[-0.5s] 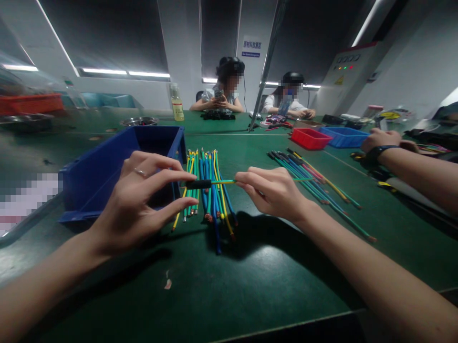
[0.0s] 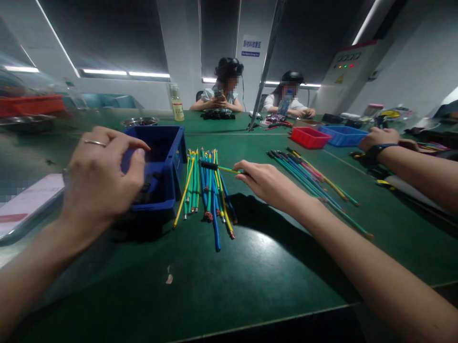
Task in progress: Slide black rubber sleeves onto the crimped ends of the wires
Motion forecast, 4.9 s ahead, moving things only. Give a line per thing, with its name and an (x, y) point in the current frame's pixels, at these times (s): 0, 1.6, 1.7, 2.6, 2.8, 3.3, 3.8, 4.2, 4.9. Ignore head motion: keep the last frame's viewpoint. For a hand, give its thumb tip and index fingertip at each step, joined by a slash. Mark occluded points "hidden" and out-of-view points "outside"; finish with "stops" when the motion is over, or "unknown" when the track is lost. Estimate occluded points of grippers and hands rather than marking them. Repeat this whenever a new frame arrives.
yellow-green wire: (235, 171) (265, 171) (268, 172) (293, 183) (294, 182) (297, 175) (302, 183) stops
black rubber sleeve: (209, 165) (246, 156) (248, 156) (266, 155) stops
blue wire: (227, 195) (227, 195) (227, 195) (227, 195) (227, 195) (227, 195) (227, 195) (233, 192) (245, 176)
thick yellow-green wire: (223, 202) (223, 202) (223, 202) (223, 202) (223, 202) (223, 202) (223, 202) (233, 199) (231, 199)
left hand: (145, 152)/(145, 150) (157, 192)/(167, 188) (156, 191)/(166, 188) (160, 194)/(167, 193) (160, 195)/(168, 195) (162, 197)/(174, 187) unknown
right hand: (238, 178)/(234, 172) (269, 173)/(272, 175) (272, 173)/(274, 175) (282, 174)/(289, 171) (284, 173)/(291, 171) (291, 171)/(300, 168) (238, 181)/(234, 169) (224, 190)/(218, 174) (252, 180)/(250, 184)

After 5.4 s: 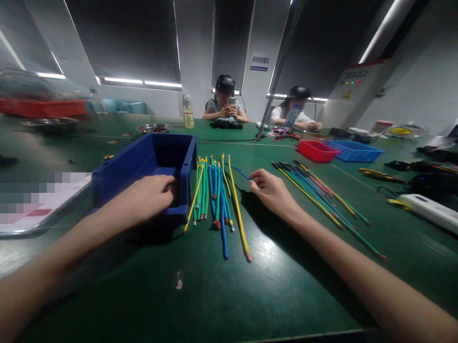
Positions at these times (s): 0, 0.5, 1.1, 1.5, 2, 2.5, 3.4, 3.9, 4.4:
blue wire: (248, 177) (261, 158) (254, 165) (240, 178) (234, 189) (234, 189) (233, 199) (230, 204) (238, 196)
black rubber sleeve: hidden hidden (184, 164) (185, 165) (192, 185) (194, 180) (204, 198) (207, 204) (217, 194)
left hand: (177, 188)/(179, 189) (179, 179)/(184, 180) (185, 173)/(188, 160) (185, 175)/(191, 160) (195, 192)/(206, 178) (195, 192)/(193, 170) (201, 207)/(210, 193) (206, 214)/(213, 197) (202, 202)/(207, 190)
right hand: (252, 183)/(250, 181) (264, 167)/(258, 154) (259, 173)/(257, 168) (250, 184)/(240, 177) (239, 195)/(239, 195) (240, 197)/(229, 185) (235, 205)/(230, 202) (233, 210)/(228, 203) (240, 200)/(236, 196)

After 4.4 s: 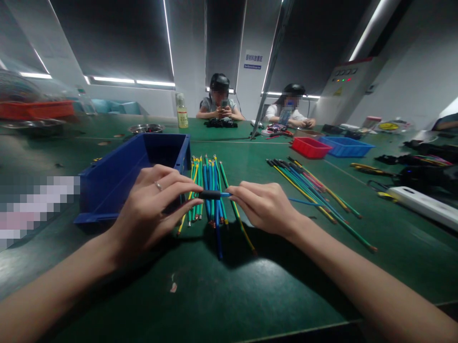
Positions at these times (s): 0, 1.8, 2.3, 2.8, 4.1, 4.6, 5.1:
blue wire: (230, 195) (255, 186) (269, 188) (274, 188) (298, 183) stops
black rubber sleeve: (210, 194) (232, 174) (249, 163) (250, 162) (266, 162) stops
thick yellow-green wire: (235, 206) (235, 206) (235, 206) (235, 206) (244, 207) (251, 185) (252, 191)
right hand: (234, 200)/(230, 195) (256, 187)/(256, 182) (267, 184)/(266, 180) (274, 187)/(269, 185) (235, 199)/(227, 183) (257, 189)/(248, 184) (255, 198)/(247, 187)

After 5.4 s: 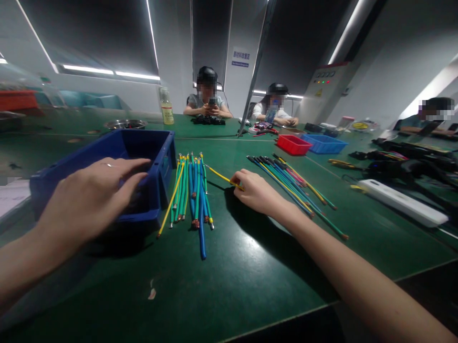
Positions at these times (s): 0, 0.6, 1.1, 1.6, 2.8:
thick yellow-green wire: (236, 185) (227, 180) (225, 181) (220, 187) (221, 184)
black rubber sleeve: (145, 168) (159, 174) (160, 181) (172, 189) (182, 185)
left hand: (142, 179)/(146, 162) (151, 187)/(165, 171) (150, 190)/(168, 177) (165, 202)/(172, 173) (156, 193)/(164, 180)
right hand: (236, 189)/(232, 186) (225, 184)/(227, 187) (222, 186)/(225, 184) (217, 194)/(220, 190) (221, 190)/(223, 187)

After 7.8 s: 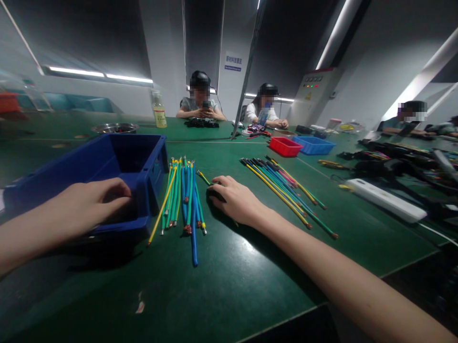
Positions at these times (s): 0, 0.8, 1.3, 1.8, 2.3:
short yellow-green wire with ring terminal: (208, 183) (218, 187) (207, 178) (197, 193) (198, 191)
black rubber sleeve: hidden hidden (130, 170) (146, 193) (151, 194)
left hand: (130, 195)/(127, 195) (134, 197)/(137, 189) (128, 180)/(129, 165) (152, 201)/(150, 183) (152, 207)/(151, 187)
right hand: (212, 199)/(209, 191) (226, 187)/(225, 190) (215, 183)/(213, 181) (210, 197)/(203, 194) (212, 196)/(207, 195)

